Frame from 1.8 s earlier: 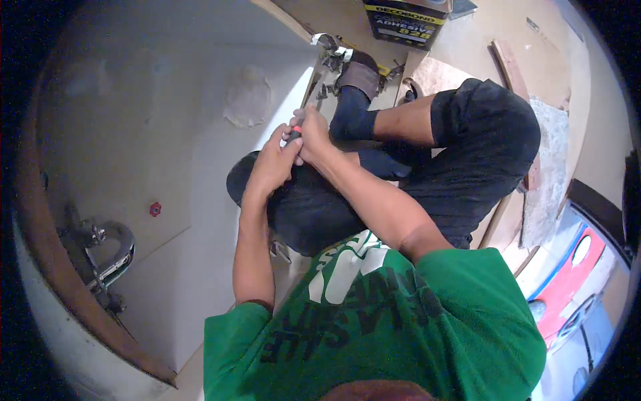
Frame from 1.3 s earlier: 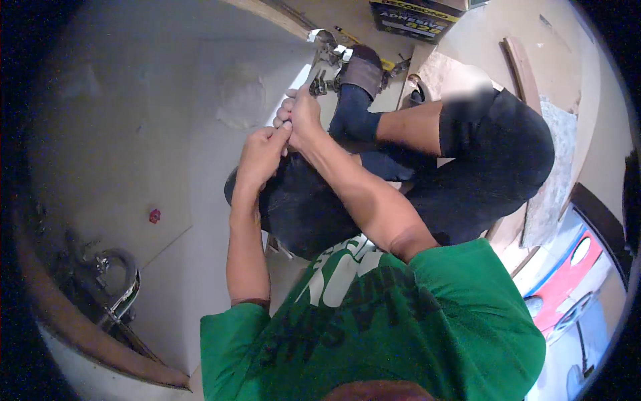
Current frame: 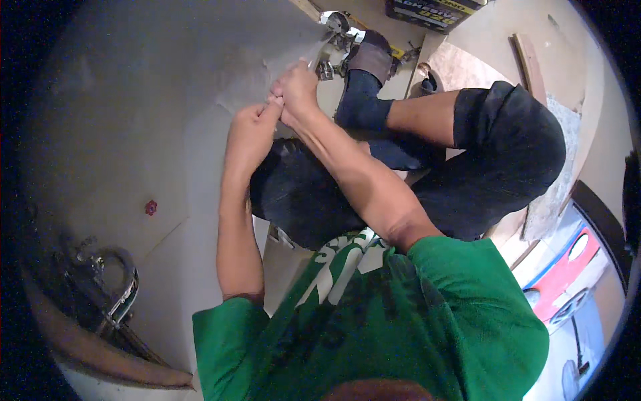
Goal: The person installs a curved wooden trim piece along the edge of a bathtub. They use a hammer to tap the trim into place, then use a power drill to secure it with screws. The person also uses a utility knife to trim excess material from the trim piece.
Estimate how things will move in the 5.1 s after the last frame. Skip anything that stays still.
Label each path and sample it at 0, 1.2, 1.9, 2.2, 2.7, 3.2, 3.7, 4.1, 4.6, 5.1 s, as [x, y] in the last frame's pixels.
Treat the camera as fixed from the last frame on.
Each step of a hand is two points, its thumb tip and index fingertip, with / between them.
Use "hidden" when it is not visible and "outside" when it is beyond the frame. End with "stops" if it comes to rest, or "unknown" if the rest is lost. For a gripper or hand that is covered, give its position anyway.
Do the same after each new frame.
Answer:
metal file with red and black handle: [301, 68] [301, 70] [303, 60] [300, 75] [300, 56] [301, 56] [309, 53] [313, 51] [304, 46] [324, 47]
left hand: [279, 101]/[270, 124] [278, 106]/[272, 130] [283, 94]/[279, 119] [282, 127]/[282, 139] [278, 107]/[280, 109] [277, 102]/[279, 104] [289, 93]/[286, 89] [292, 94]/[290, 98] [283, 100]/[283, 103] [306, 87]/[301, 94]
right hand: [300, 61]/[287, 70] [297, 60]/[285, 72] [300, 51]/[290, 67] [303, 66]/[283, 83] [304, 50]/[286, 68] [304, 54]/[289, 73] [314, 47]/[298, 67] [312, 41]/[299, 61] [302, 45]/[291, 67] [320, 42]/[306, 60]

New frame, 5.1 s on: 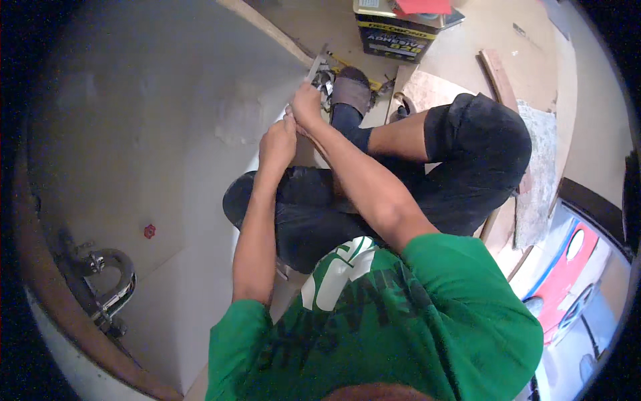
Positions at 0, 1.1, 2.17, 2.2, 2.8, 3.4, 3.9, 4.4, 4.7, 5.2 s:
metal file with red and black handle: [307, 82] hidden hidden hidden hidden [465, 87] stops
dark sandpaper block: hidden hidden outside outside [223, 12] [305, 53] [289, 50] [253, 30] [310, 59] [305, 57]
left hand: [292, 118]/[288, 126] [268, 137]/[255, 133] [287, 104]/[267, 92] [283, 107]/[263, 93] [265, 158]/[234, 118] [264, 162]/[234, 115] [260, 163]/[234, 116] stops
right hand: [305, 79]/[292, 95] [459, 60]/[466, 52] outside outside [222, 25]/outside [294, 68]/[312, 35] [285, 64]/[311, 35] [262, 62]/[287, 16] [296, 73]/[319, 45] [280, 75]/[314, 44]

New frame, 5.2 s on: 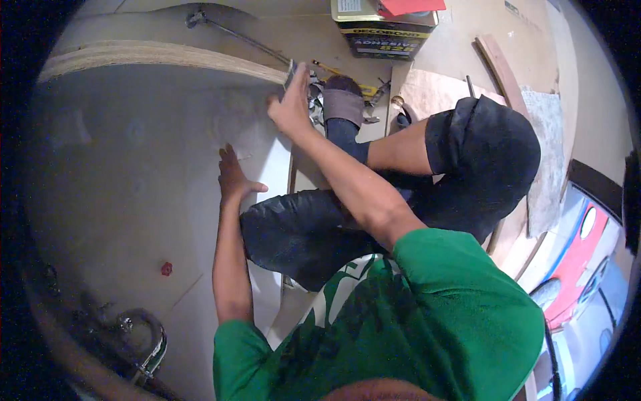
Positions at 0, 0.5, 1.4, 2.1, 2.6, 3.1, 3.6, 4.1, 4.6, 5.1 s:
dark sandpaper block: [290, 75] [275, 77] [294, 109] [314, 95] [562, 152] [556, 120] [554, 134] stops
whitish rag: [232, 130] [232, 130] [232, 130] [232, 130] [332, 123] [226, 156] stops
left hand: [261, 189]/[226, 144] [263, 188]/[226, 143] [262, 188]/[227, 145] [241, 122]/[213, 110] [328, 132]/[339, 117] [294, 118]/[255, 94] [308, 115]/[309, 99] [303, 106]/[295, 89] [309, 114]/[310, 99] [311, 100]/[307, 86]
right hand: [267, 99]/[298, 59] [264, 94]/[292, 55] [281, 115]/[308, 92] [304, 89]/[320, 74] [564, 136]/[557, 123] [555, 124]/[551, 104] [548, 129]/[555, 114] [545, 127]/[558, 113] stops

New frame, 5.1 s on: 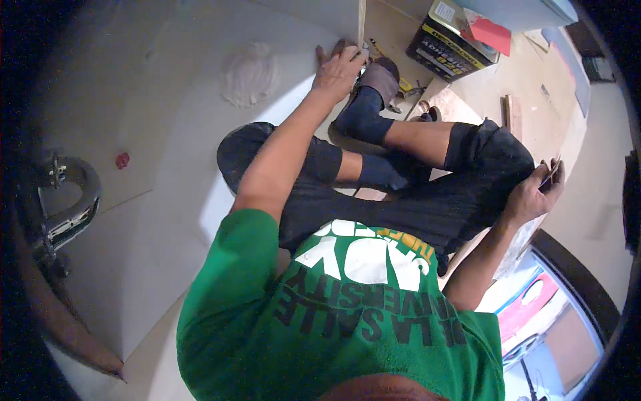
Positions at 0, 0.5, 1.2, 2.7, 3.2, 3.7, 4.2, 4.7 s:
metal file with red and black handle: [489, 120] [489, 120] [489, 120] [489, 120] [440, 102] [378, 88] [313, 71] [323, 60]
dark sandpaper block: [550, 175] [418, 132] [393, 90] [480, 201] hidden hidden hidden hidden
left hand: [356, 65]/[358, 53] [368, 50]/[354, 52] [361, 45]/[348, 50] [341, 43]/[324, 43] [345, 50]/[331, 47] [337, 44]/[330, 46] [281, 80]/[280, 88] [294, 69]/[286, 83]
right hand: [545, 164]/[558, 162] [429, 145]/[421, 92] [387, 91]/[394, 87] [478, 211]/[489, 209] [494, 186]/[495, 181] [383, 86]/[377, 83] [316, 66]/[305, 71] [321, 55]/[319, 60]

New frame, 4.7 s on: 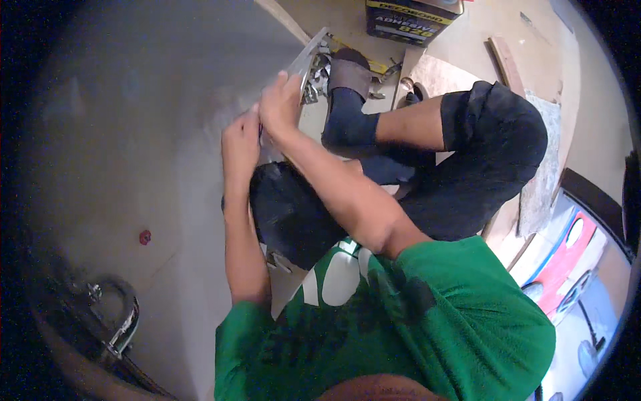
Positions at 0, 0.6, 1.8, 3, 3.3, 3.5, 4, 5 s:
metal file with red and black handle: [288, 76] [296, 76] [406, 71] [509, 168] [516, 177] stops
dark sandpaper block: hidden hidden hidden [572, 148] [290, 23] [317, 38] [271, 16] [509, 121]
left hand: [258, 105]/[259, 119] [270, 99]/[269, 116] [296, 78]/[281, 83] [267, 84]/[249, 74] [284, 94]/[260, 79] [284, 96]/[260, 80] [282, 95]/[258, 79] [309, 56]/[296, 52]
right hand: [282, 74]/[284, 79] [288, 70]/[293, 72] [410, 81]/[395, 83] [569, 145]/[567, 117] [305, 42]/outside [304, 54]/[323, 19] [270, 33]/outside [511, 218]/[518, 220]

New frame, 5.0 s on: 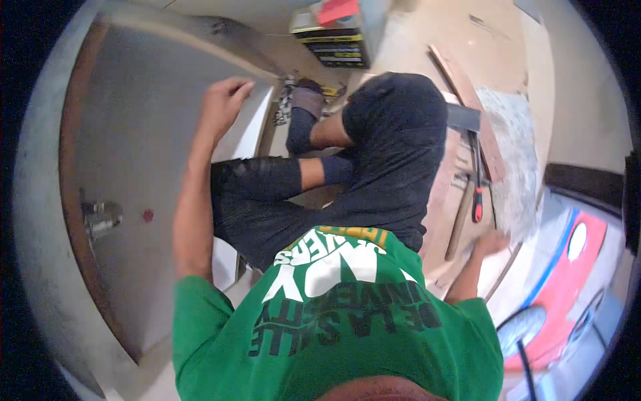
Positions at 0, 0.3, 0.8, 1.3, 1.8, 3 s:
left hand: [247, 87]/[244, 86] [232, 82]/[227, 72] [307, 133]/[305, 129] [352, 105]/[345, 106] [563, 120]/[563, 117] [456, 131]/[453, 119]
right hand: [495, 228]/[504, 229] [480, 242]/[494, 245] [476, 244]/[493, 247] [469, 245]/[485, 247] [466, 243]/[485, 245] [467, 239]/[482, 242]

